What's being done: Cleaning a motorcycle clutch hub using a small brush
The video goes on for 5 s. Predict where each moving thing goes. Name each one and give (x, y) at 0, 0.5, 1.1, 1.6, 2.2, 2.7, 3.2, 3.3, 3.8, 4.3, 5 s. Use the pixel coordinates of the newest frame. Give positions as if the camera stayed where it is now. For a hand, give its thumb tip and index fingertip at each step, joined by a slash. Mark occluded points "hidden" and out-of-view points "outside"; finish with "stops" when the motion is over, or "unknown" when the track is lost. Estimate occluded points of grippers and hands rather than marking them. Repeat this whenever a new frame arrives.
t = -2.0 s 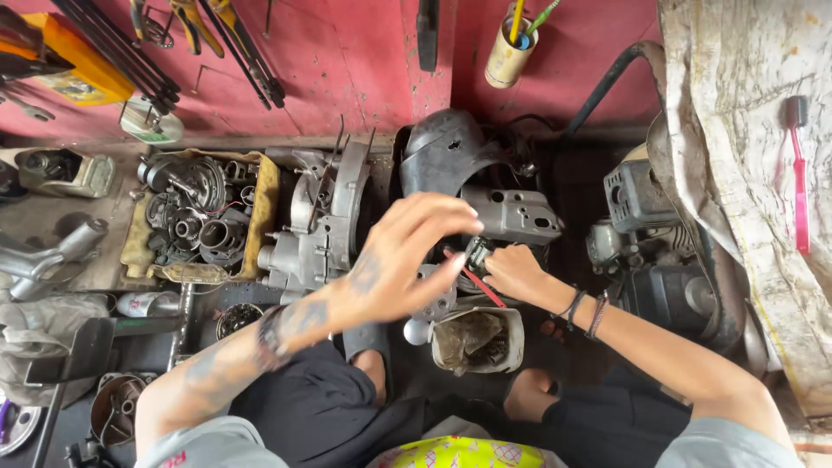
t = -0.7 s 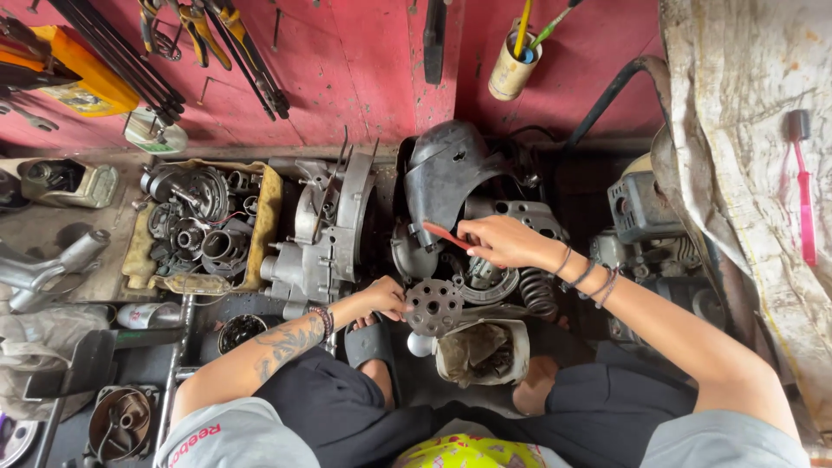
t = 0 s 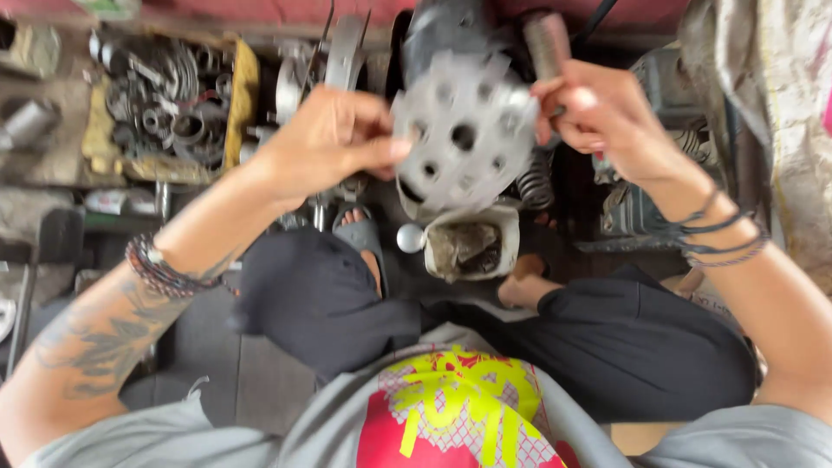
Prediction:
round silver clutch hub: (463, 135) (534, 131) (458, 145) (457, 144) (477, 189) (465, 167) (463, 174) (464, 175) (460, 176) (471, 192) (464, 175)
small red-handled brush: (555, 81) (699, 105) (529, 43) (528, 36) (527, 92) (534, 77) (510, 121) (518, 90) (498, 129) (536, 55) (517, 64)
left hand: (404, 153)/(400, 158) (461, 268)/(476, 70) (463, 233)/(471, 169) (452, 224)/(472, 157) (452, 257)/(473, 216) (452, 237)/(464, 193) (449, 242)/(462, 200) (449, 242)/(464, 200) (449, 245)/(475, 168) (446, 257)/(471, 191) (442, 246)/(463, 203)
right hand: (570, 103)/(541, 102) (631, 109)/(617, 113) (524, 25)/(539, 58) (527, 23)/(548, 23) (509, 81)/(533, 75) (528, 84)/(529, 60) (525, 122)/(506, 102) (531, 100)/(512, 78) (513, 126)/(496, 110) (528, 86)/(503, 77) (514, 88)/(498, 64)

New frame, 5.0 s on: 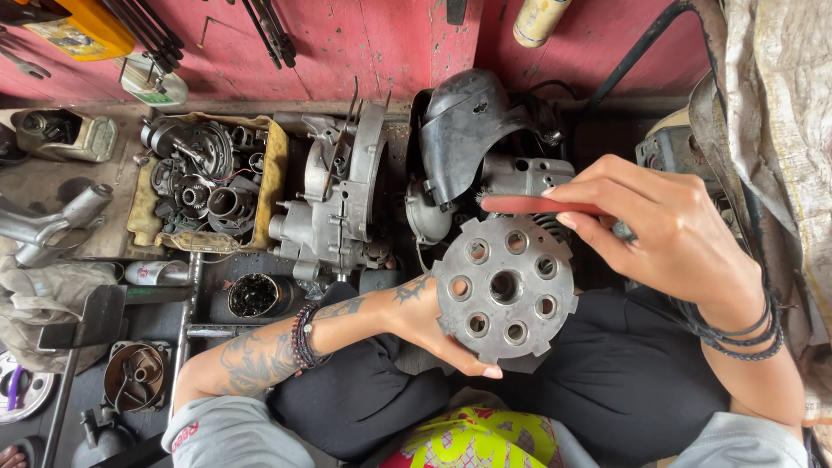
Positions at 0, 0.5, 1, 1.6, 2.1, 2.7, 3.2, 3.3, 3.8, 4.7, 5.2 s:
small red-handled brush: (572, 205) (549, 256) (564, 222) (558, 238) (548, 237) (524, 286) (554, 236) (551, 246) (547, 292) (583, 227) (589, 210)
left hand: (483, 369)/(505, 322) (480, 370)/(501, 323) (484, 363)/(503, 313) (486, 358)/(501, 307) (488, 362)/(505, 311) (495, 359)/(514, 282) (489, 353)/(506, 296) (487, 352)/(501, 301) (489, 354)/(514, 291) (489, 354)/(499, 306) (490, 361)/(505, 311)
right hand: (567, 226)/(553, 204) (560, 262)/(547, 253) (566, 238)/(555, 227) (567, 245)/(550, 226) (559, 245)/(539, 235) (540, 286)/(514, 273) (562, 250)/(547, 239) (566, 262)/(544, 250) (568, 292)/(547, 282) (597, 239)/(583, 226) (597, 223)/(581, 211)

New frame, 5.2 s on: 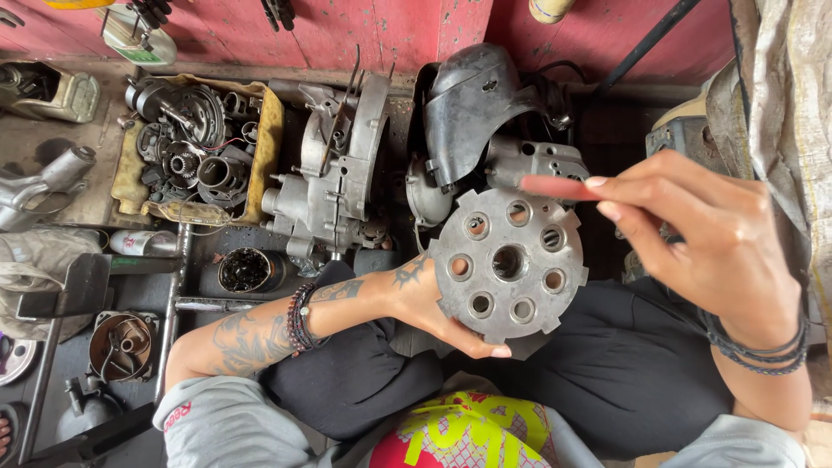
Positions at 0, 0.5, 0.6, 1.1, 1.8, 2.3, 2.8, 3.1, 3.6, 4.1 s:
round silver clutch hub: (508, 261) (519, 281) (519, 282) (522, 288) (512, 283) (515, 281) (513, 282) (512, 282) (514, 271) (513, 273)
small red-handled brush: (606, 192) (552, 244) (568, 222) (602, 204) (583, 222) (614, 187) (575, 235) (581, 244) (608, 206) (591, 241)
left hand: (493, 344)/(510, 295) (497, 358)/(528, 280) (496, 357)/(522, 294) (496, 359)/(520, 296) (488, 363)/(535, 253) (488, 361)/(521, 287) (487, 363)/(527, 266) (489, 367)/(540, 242) (491, 355)/(511, 307) (491, 355)/(510, 306)
right hand: (613, 206)/(597, 193) (567, 250)/(555, 246) (579, 232)/(563, 226) (583, 214)/(566, 211) (577, 240)/(553, 234) (592, 208)/(576, 205) (590, 238)/(568, 230) (588, 247)/(572, 236) (597, 220)/(588, 209) (594, 241)/(585, 232)

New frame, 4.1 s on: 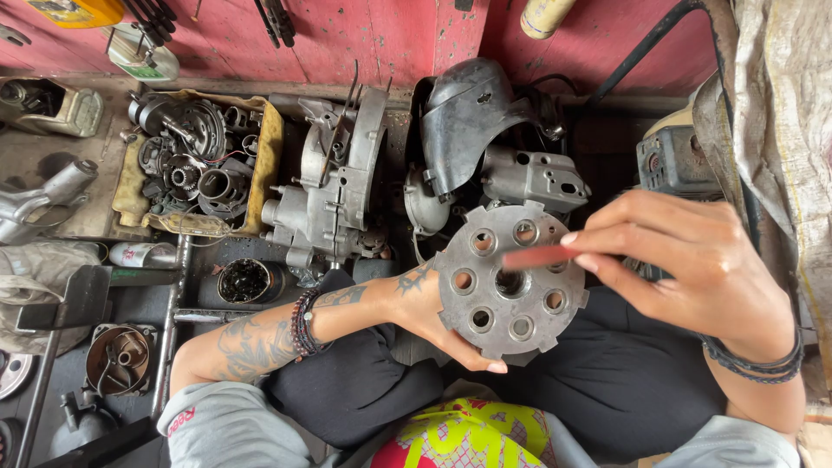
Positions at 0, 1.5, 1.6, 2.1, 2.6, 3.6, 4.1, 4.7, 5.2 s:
round silver clutch hub: (512, 281) (507, 271) (506, 268) (497, 256) (493, 253) (500, 258) (501, 246) (515, 266) (517, 257)
small red-handled brush: (588, 250) (618, 217) (614, 232) (605, 275) (614, 237) (595, 295) (606, 252) (581, 278) (563, 290)
left hand: (491, 362)/(509, 313) (486, 355)/(505, 303) (484, 351)/(503, 293) (484, 346)/(509, 280) (479, 345)/(507, 267) (488, 347)/(514, 273) (487, 336)/(511, 249) (486, 363)/(522, 268) (496, 352)/(528, 244)
right hand: (590, 249)/(582, 240) (602, 224)/(607, 215) (599, 237)/(602, 226) (602, 281)/(604, 264) (607, 244)/(609, 229) (595, 298)/(593, 279) (598, 265)/(598, 251) (568, 288)/(569, 270) (554, 298)/(551, 281)

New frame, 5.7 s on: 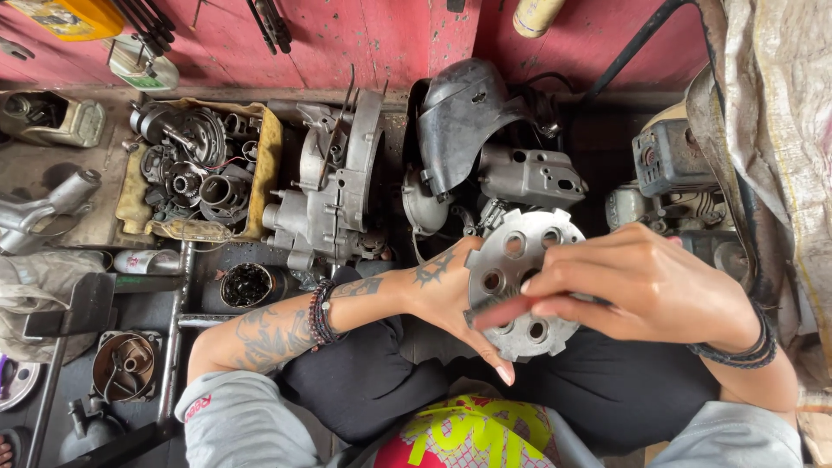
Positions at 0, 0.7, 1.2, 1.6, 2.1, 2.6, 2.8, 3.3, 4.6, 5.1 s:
round silver clutch hub: (528, 282) (528, 280) (528, 281) (526, 278) (526, 268) (523, 264) (519, 259) (515, 254) (486, 214) (496, 231)
small red-handled brush: (559, 289) (563, 275) (565, 284) (570, 277) (573, 261) (577, 235) (575, 272) (563, 249) (618, 216) (617, 202)
left hand: (506, 375)/(509, 293) (506, 372)/(526, 278) (505, 375)/(527, 287) (503, 368)/(535, 270) (500, 360)/(535, 256) (495, 355)/(526, 271) (498, 353)/(539, 263) (502, 342)/(526, 257) (492, 307)/(493, 212) (492, 324)/(505, 230)
right hand: (545, 298)/(540, 281) (551, 279)/(547, 266) (554, 298)/(549, 280) (558, 288)/(552, 269) (562, 265)/(560, 253) (567, 247)/(567, 234) (566, 283)/(562, 264) (557, 256)/(554, 240) (612, 222)/(614, 208) (606, 211)/(605, 196)

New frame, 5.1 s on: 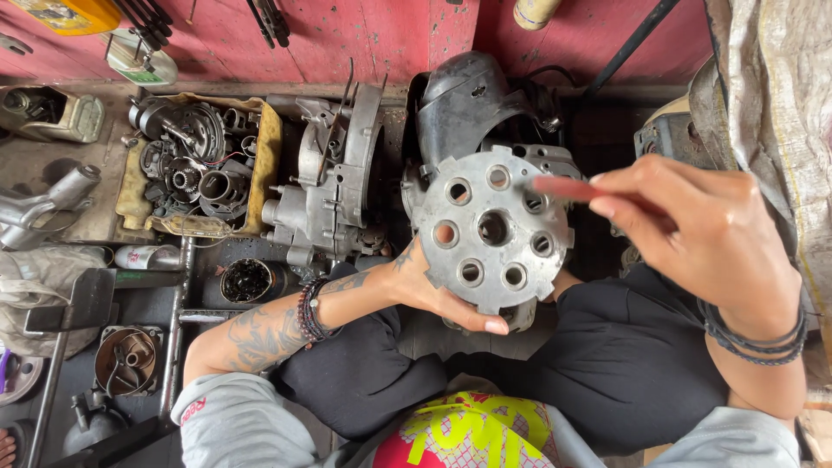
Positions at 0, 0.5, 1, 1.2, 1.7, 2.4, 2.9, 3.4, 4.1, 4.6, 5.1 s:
round silver clutch hub: (494, 227) (504, 245) (508, 254) (510, 261) (509, 258) (513, 267) stops
small red-handled brush: (616, 198) (619, 196) (614, 210) (597, 246) (604, 219) (596, 248) (596, 248) (605, 235) (588, 262) (591, 233) (597, 211)
left hand: (490, 321)/(503, 227) (492, 339)/(524, 268) (490, 345)/(513, 280) (491, 350)/(517, 286) (489, 350)/(516, 287) (486, 352)/(517, 284) (486, 356)/(527, 271) (482, 360)/(517, 288) (481, 360)/(517, 281) (481, 361)/(511, 289) (479, 359)/(513, 291)
right hand: (605, 207)/(604, 192) (607, 204)/(606, 194) (602, 213)/(605, 198) (591, 248)/(589, 233) (598, 223)/(593, 210) (588, 248)/(586, 234) (585, 252)/(584, 237) (594, 236)/(590, 221) (588, 265)/(580, 245) (583, 235)/(578, 216) (590, 215)/(587, 198)

